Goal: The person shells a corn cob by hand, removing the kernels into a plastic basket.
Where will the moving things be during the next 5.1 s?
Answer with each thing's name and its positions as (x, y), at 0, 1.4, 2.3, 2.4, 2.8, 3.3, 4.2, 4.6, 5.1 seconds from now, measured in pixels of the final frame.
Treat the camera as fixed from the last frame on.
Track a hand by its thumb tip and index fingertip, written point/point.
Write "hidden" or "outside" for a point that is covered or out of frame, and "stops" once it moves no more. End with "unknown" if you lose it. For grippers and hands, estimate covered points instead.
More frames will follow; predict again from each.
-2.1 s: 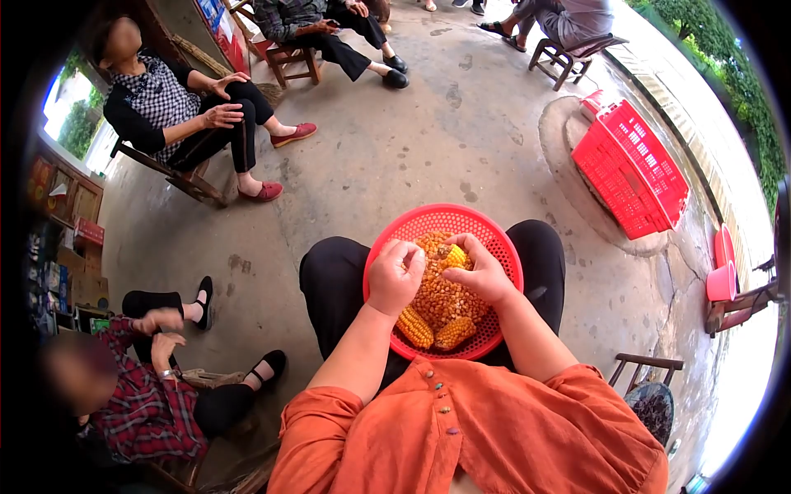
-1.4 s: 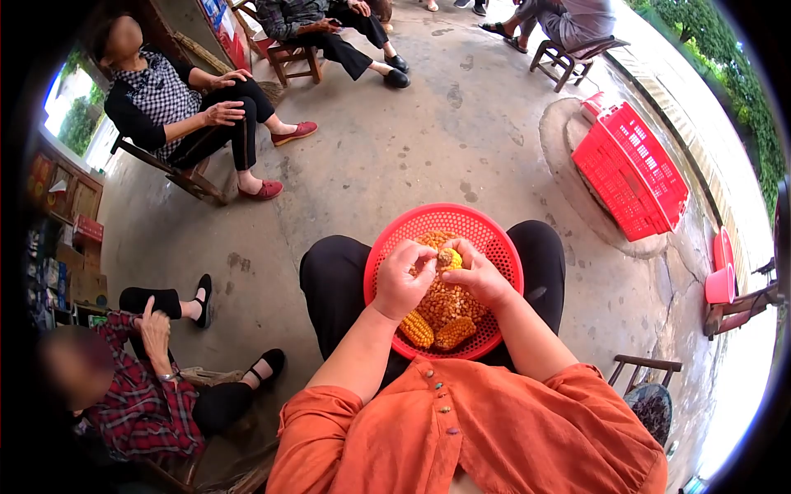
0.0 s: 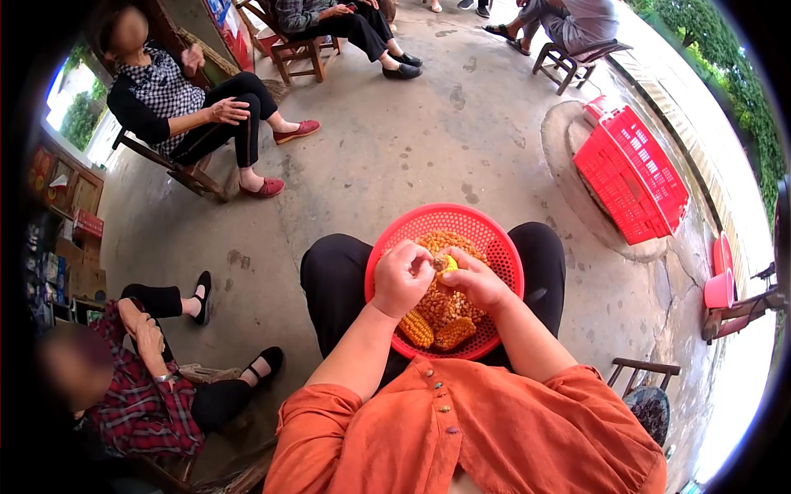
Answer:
right hand: (446, 276)/(440, 259) (456, 270)/(445, 258) (449, 260)/(443, 263) (451, 258)/(444, 262) stops

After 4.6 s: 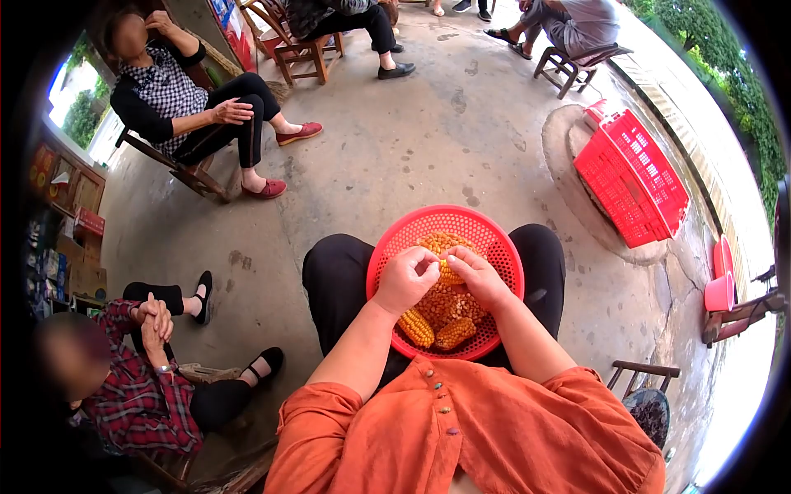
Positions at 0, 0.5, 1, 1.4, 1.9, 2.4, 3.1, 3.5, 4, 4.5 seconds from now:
left hand: (434, 264)/(434, 263) (434, 265)/(437, 261) (430, 259)/(429, 256) (437, 268)/(436, 263) (434, 269)/(433, 263) (435, 267)/(435, 260) (422, 252)/(421, 252) (439, 265)/(438, 256) (438, 267)/(436, 263) (433, 265)/(435, 259)

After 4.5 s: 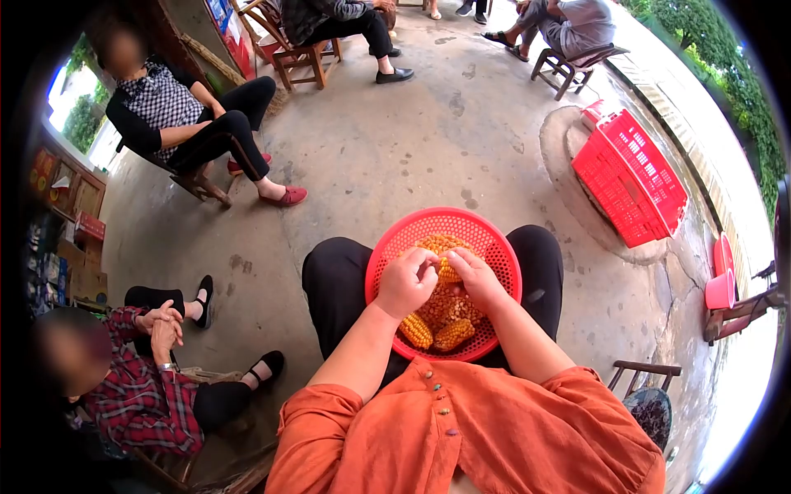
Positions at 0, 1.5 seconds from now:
right hand: (451, 253)/(442, 258) (444, 275)/(439, 249)

